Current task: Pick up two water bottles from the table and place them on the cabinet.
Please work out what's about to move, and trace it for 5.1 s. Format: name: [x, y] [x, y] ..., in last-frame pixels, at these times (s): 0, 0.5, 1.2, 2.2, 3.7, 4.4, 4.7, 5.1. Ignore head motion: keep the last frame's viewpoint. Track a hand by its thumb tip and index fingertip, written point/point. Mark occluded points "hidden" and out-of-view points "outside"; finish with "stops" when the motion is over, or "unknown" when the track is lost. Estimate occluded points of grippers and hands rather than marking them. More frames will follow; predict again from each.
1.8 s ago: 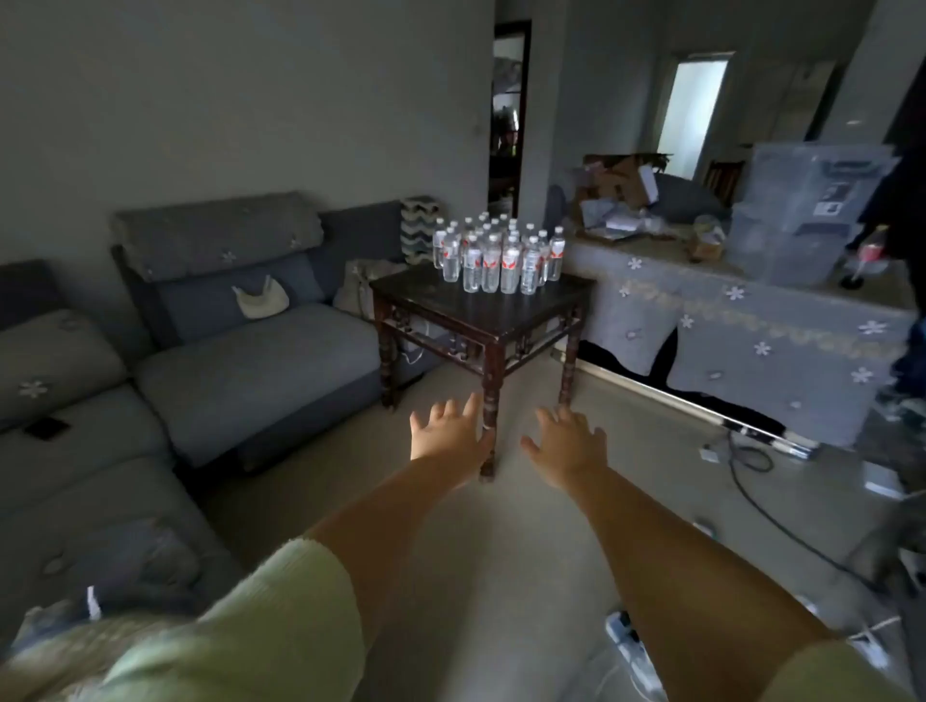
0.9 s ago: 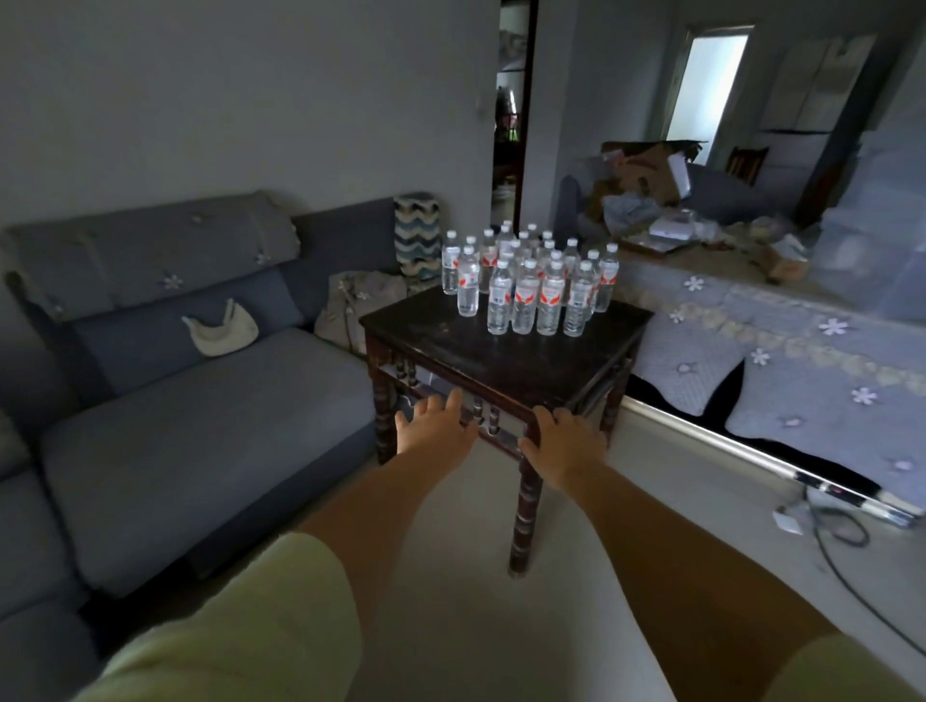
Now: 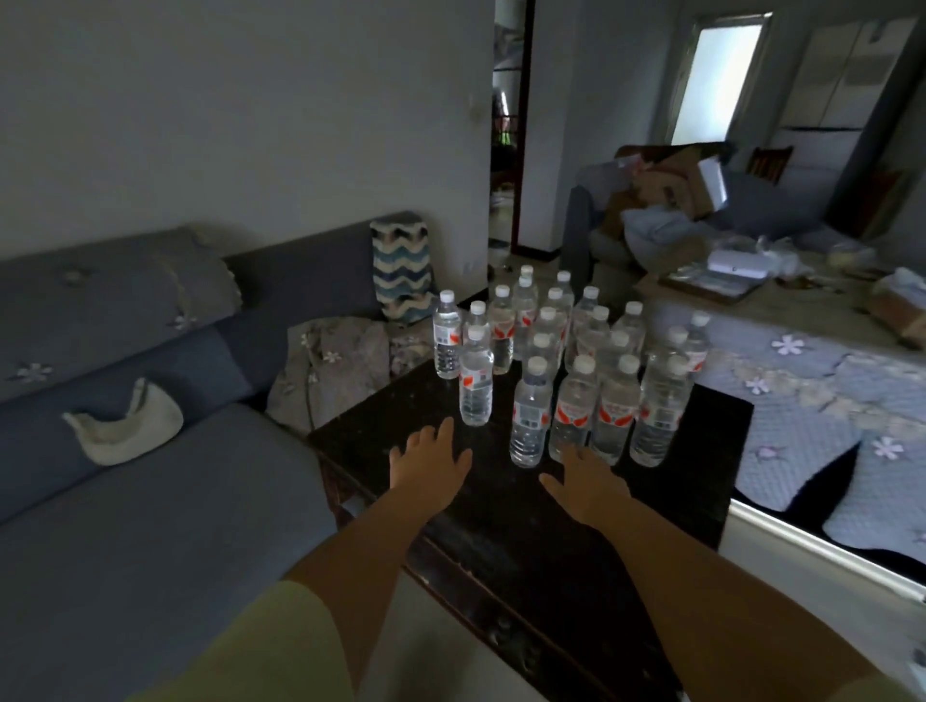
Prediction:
clear water bottle with red label: [476, 381] [476, 381] [478, 381] [546, 422] hidden hidden hidden hidden
clear water bottle with red label: [531, 415] [531, 415] [527, 408] [609, 474] hidden hidden hidden hidden
left hand: [469, 446]/[447, 411] [467, 385]/[451, 361] [491, 388]/[474, 375] [543, 445]/[562, 416] unknown
right hand: [539, 472]/[559, 438] [508, 414]/[536, 405] [503, 419]/[527, 397] [573, 464]/[617, 470] unknown

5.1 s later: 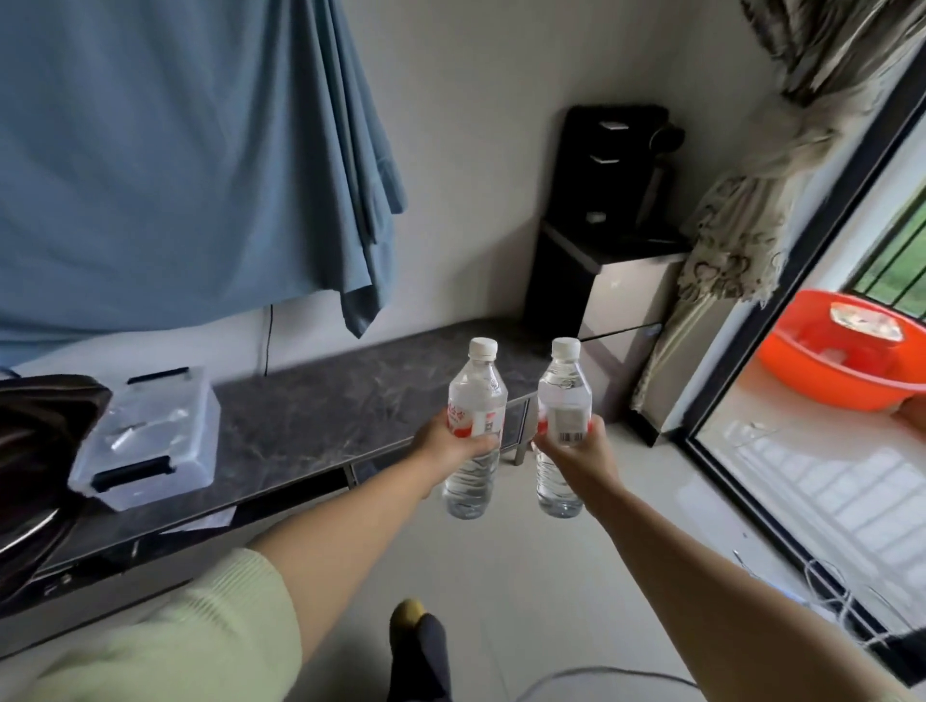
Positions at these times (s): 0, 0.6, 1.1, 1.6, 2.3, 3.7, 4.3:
clear water bottle with red label: [473, 431] [443, 304] [479, 279] [491, 299] [492, 301] [492, 249] hidden
clear water bottle with red label: [563, 428] [514, 311] [524, 276] [523, 292] [514, 303] [507, 246] hidden
left hand: [503, 443]/[486, 423] [460, 309]/[447, 306] [494, 278]/[483, 277] [503, 298]/[490, 297] [502, 304]/[498, 287] [451, 215]/[437, 208] [326, 223]/[305, 215]
right hand: [531, 430]/[552, 431] [496, 315]/[515, 314] [512, 283]/[526, 277] [510, 299]/[520, 293] [499, 300]/[511, 307] [475, 218]/[474, 218] [359, 226]/[353, 227]

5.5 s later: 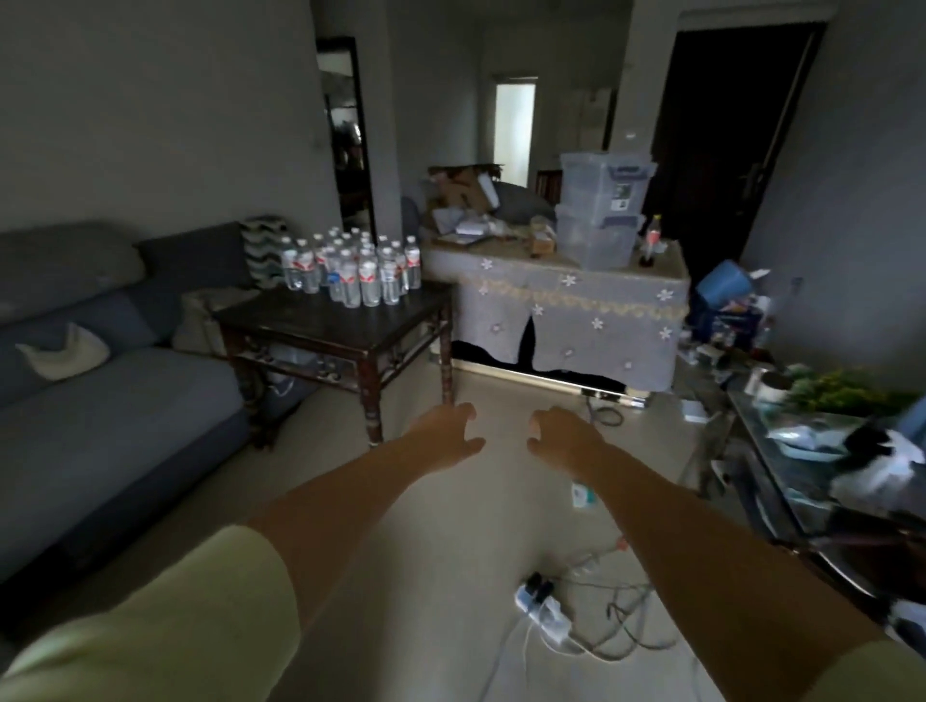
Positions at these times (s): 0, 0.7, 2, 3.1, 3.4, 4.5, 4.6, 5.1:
clear water bottle with red label: [350, 282] [350, 282] [350, 282] [349, 282] [347, 285] [378, 274] [382, 276] [402, 306]
clear water bottle with red label: [389, 279] [389, 279] [389, 279] [390, 276] [391, 278] [410, 282] [411, 285] [397, 322]
left hand: [483, 438]/[471, 412] [318, 360]/[314, 350] [306, 282]/[305, 279] [355, 289]/[346, 281] [354, 288]/[346, 284] [377, 278]/[382, 273] [380, 281]/[386, 278] [392, 308]/[409, 310]
right hand: [529, 437]/[532, 423] [368, 366]/[373, 365] [336, 288]/[344, 290] [377, 279]/[396, 274] [380, 279]/[396, 276] [397, 279]/[413, 280] [398, 281]/[414, 283] [386, 308]/[405, 320]

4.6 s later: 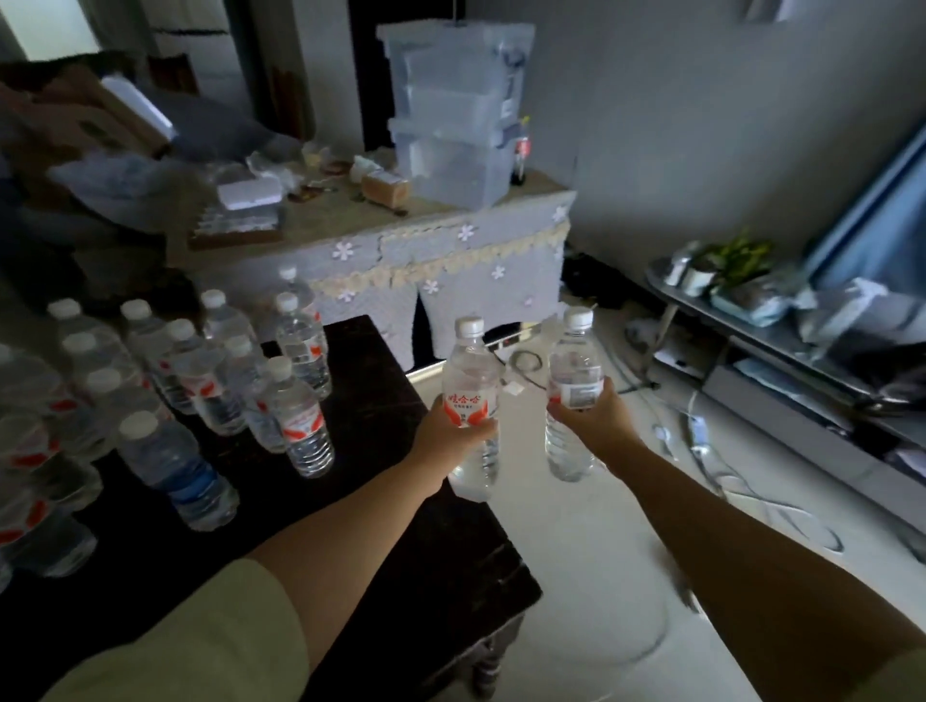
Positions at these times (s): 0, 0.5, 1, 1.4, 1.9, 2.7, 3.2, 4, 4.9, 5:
clear water bottle with red label: [470, 410] [748, 478] outside outside outside outside outside outside outside outside
clear water bottle with red label: [574, 395] [918, 550] outside outside outside outside outside outside outside outside
left hand: [495, 429]/[481, 408] [792, 511]/[751, 473] outside outside outside outside outside outside outside outside
right hand: [547, 405]/[576, 387] [873, 539]/[898, 527] outside outside outside outside outside outside outside outside

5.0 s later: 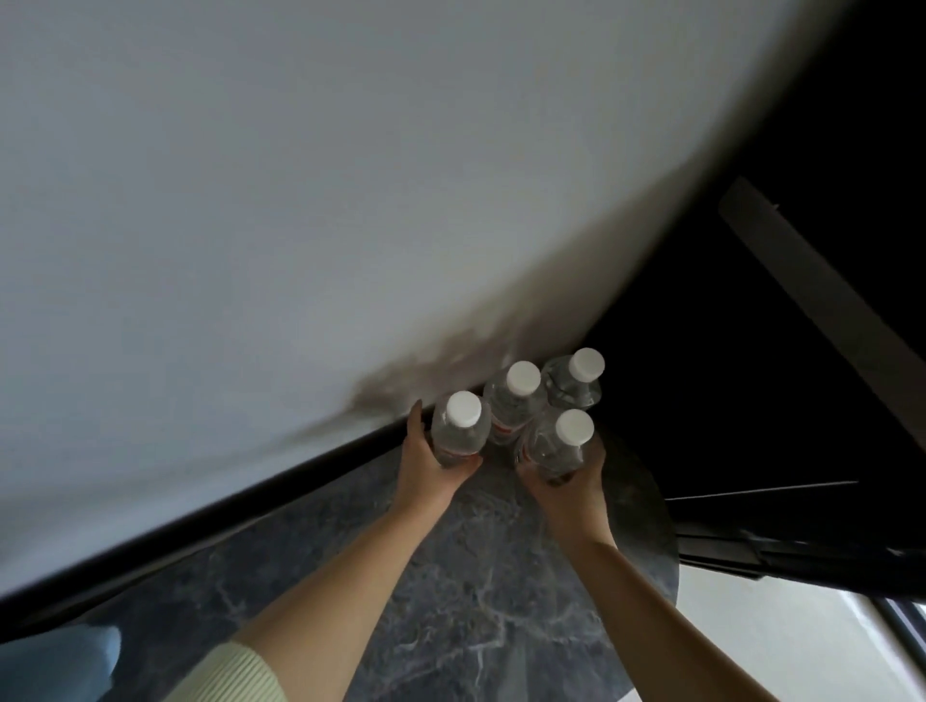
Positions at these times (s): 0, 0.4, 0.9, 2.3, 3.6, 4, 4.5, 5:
left hand: [489, 458]/[423, 399] [474, 446]/[411, 363] [499, 439]/[444, 339] unknown
right hand: [517, 467]/[582, 424] [565, 475]/[634, 407] [615, 442]/[632, 383] unknown

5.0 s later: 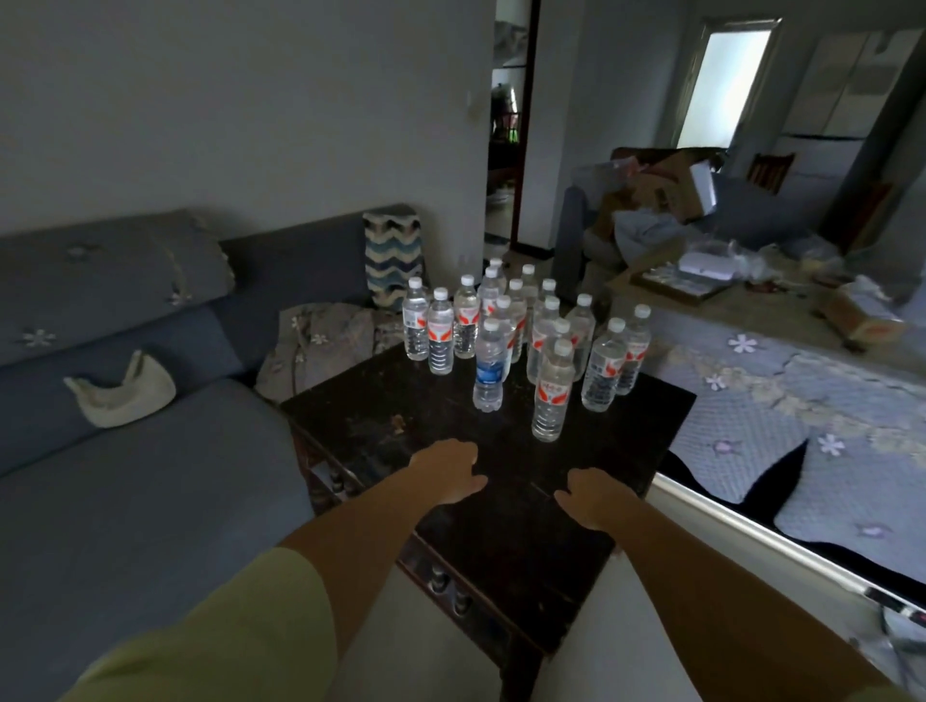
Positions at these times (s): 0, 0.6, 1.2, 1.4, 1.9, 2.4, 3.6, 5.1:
clear water bottle with blue label: [489, 368] [489, 368] [496, 371] [498, 379] [545, 436] [671, 508] hidden hidden
clear water bottle with red label: [551, 392] [551, 392] [555, 391] [555, 397] [619, 463] [788, 617] hidden hidden
left hand: [485, 474]/[470, 457] [501, 391]/[479, 377] [505, 381]/[492, 367] [509, 388]/[500, 375] [563, 448]/[560, 435] [682, 537]/[676, 528] unknown
right hand: [555, 488]/[571, 489] [535, 403]/[573, 389] [532, 398]/[562, 388] [533, 403]/[561, 398] [591, 465]/[629, 461] [731, 601]/[804, 620] unknown

